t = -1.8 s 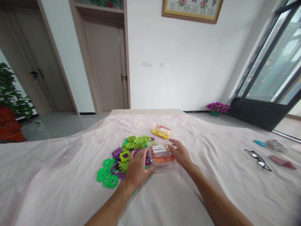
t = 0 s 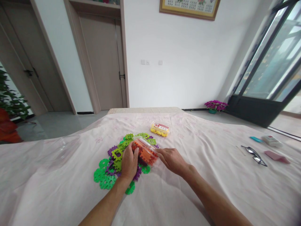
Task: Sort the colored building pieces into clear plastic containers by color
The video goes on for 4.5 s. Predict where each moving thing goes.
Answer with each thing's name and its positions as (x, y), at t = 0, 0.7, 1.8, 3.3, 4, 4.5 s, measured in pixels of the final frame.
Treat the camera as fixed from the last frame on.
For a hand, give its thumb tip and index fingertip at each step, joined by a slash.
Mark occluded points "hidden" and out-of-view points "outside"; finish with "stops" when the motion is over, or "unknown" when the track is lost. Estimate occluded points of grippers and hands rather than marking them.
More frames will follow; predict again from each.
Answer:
clear plastic box for orange pieces: (145, 151) (145, 149) (149, 150) (141, 139) (149, 149) (145, 145)
bunch of orange building pieces: (145, 154) (144, 149) (147, 150) (132, 147) stops
left hand: (137, 148)/(134, 141) (146, 161)/(154, 154) (142, 162)/(145, 163) (127, 144)/(132, 149) (145, 159)/(144, 160) (140, 154)/(138, 154)

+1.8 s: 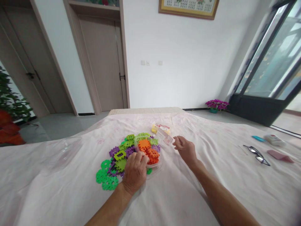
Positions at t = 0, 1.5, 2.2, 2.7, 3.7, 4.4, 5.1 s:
clear plastic box for orange pieces: (150, 151) (143, 140) (151, 150) (147, 146) (99, 140) stops
pile of green and purple building pieces: (122, 160) (122, 160) (122, 160) (122, 160) (122, 160) (122, 160) (134, 170)
bunch of orange building pieces: (149, 151) (134, 149) (134, 149) (134, 149) (134, 149) (134, 149) (142, 152)
left hand: (144, 163)/(147, 163) (129, 146)/(133, 150) (147, 160)/(146, 161) (141, 155)/(139, 155) (94, 147)/(94, 146) (91, 156)/(93, 153) (132, 154)/(132, 148)

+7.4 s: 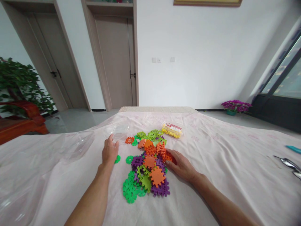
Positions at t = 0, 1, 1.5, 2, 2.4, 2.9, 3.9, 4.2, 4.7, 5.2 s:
clear plastic box of yellow pieces: (172, 130) (172, 130) (172, 131) (169, 136) (160, 142) (145, 150) (148, 153) (150, 153) (152, 154) (149, 145)
bunch of orange building pieces: (155, 158) (154, 165) (153, 173) stops
left hand: (117, 141)/(113, 135) (138, 145)/(143, 147) (140, 147)/(142, 151) (140, 146)/(142, 149) (140, 144)/(141, 141) (136, 147)/(140, 137) (140, 151)/(144, 140) (141, 152)/(146, 142) (141, 154)/(142, 138) (144, 149)/(138, 128)
right hand: (167, 162)/(164, 150) (168, 154)/(164, 147) (178, 139)/(176, 131) (172, 139)/(172, 139) (169, 141)/(168, 144) (157, 153)/(157, 156) (160, 150)/(156, 150) (161, 150)/(157, 152) (176, 136)/(174, 138) (174, 137)/(172, 140)

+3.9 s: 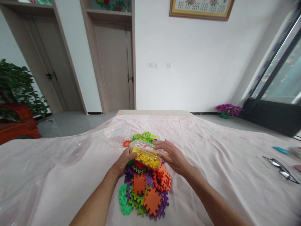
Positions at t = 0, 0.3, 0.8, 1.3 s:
clear plastic box of yellow pieces: (147, 155) (148, 156) (150, 156) (147, 148)
left hand: (138, 154)/(142, 143) (139, 154)/(144, 145) (140, 157)/(141, 141) (143, 152)/(137, 131)
right hand: (158, 152)/(154, 152) (159, 152)/(155, 154) (173, 138)/(171, 141) (171, 140)/(169, 143)

